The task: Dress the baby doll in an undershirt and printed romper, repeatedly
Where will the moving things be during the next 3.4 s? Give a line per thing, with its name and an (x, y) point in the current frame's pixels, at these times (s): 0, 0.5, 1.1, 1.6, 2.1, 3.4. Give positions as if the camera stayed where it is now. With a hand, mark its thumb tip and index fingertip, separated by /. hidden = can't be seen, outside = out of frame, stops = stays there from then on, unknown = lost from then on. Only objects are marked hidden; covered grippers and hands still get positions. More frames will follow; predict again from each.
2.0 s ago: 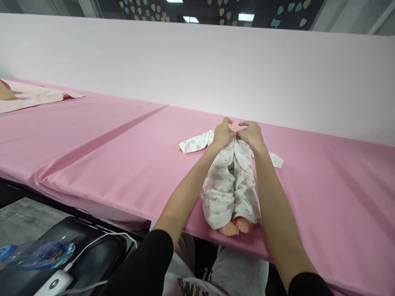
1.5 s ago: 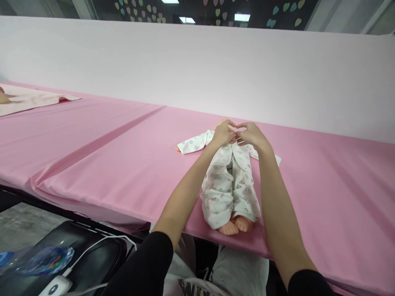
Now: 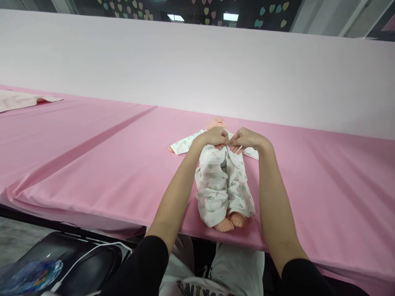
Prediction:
white printed baby pants: (223, 187) (223, 187) (223, 187) (229, 189) (234, 206) (228, 271)
left hand: (227, 145)/(226, 147) (226, 146)/(225, 147) (193, 132)/(190, 122) (220, 161)/(218, 151) (225, 190)/(215, 179) (217, 256)/(218, 241)
right hand: (229, 147)/(230, 148) (227, 151)/(229, 150) (267, 146)/(269, 146) (224, 156)/(231, 152) (231, 179)/(233, 173) (236, 254)/(237, 268)

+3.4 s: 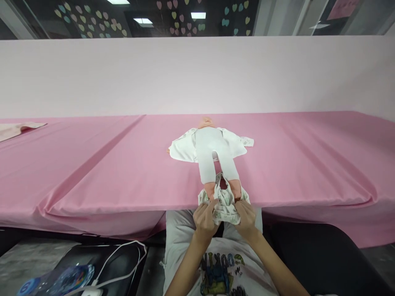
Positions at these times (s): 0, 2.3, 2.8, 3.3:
white printed baby pants: (223, 204) (240, 232) (291, 245) (261, 261)
left hand: (220, 211)/(218, 201) (234, 248)/(225, 217) (271, 275)/(257, 225) (265, 292)/(260, 268)
right hand: (232, 207)/(235, 217) (242, 237)/(249, 236) unknown

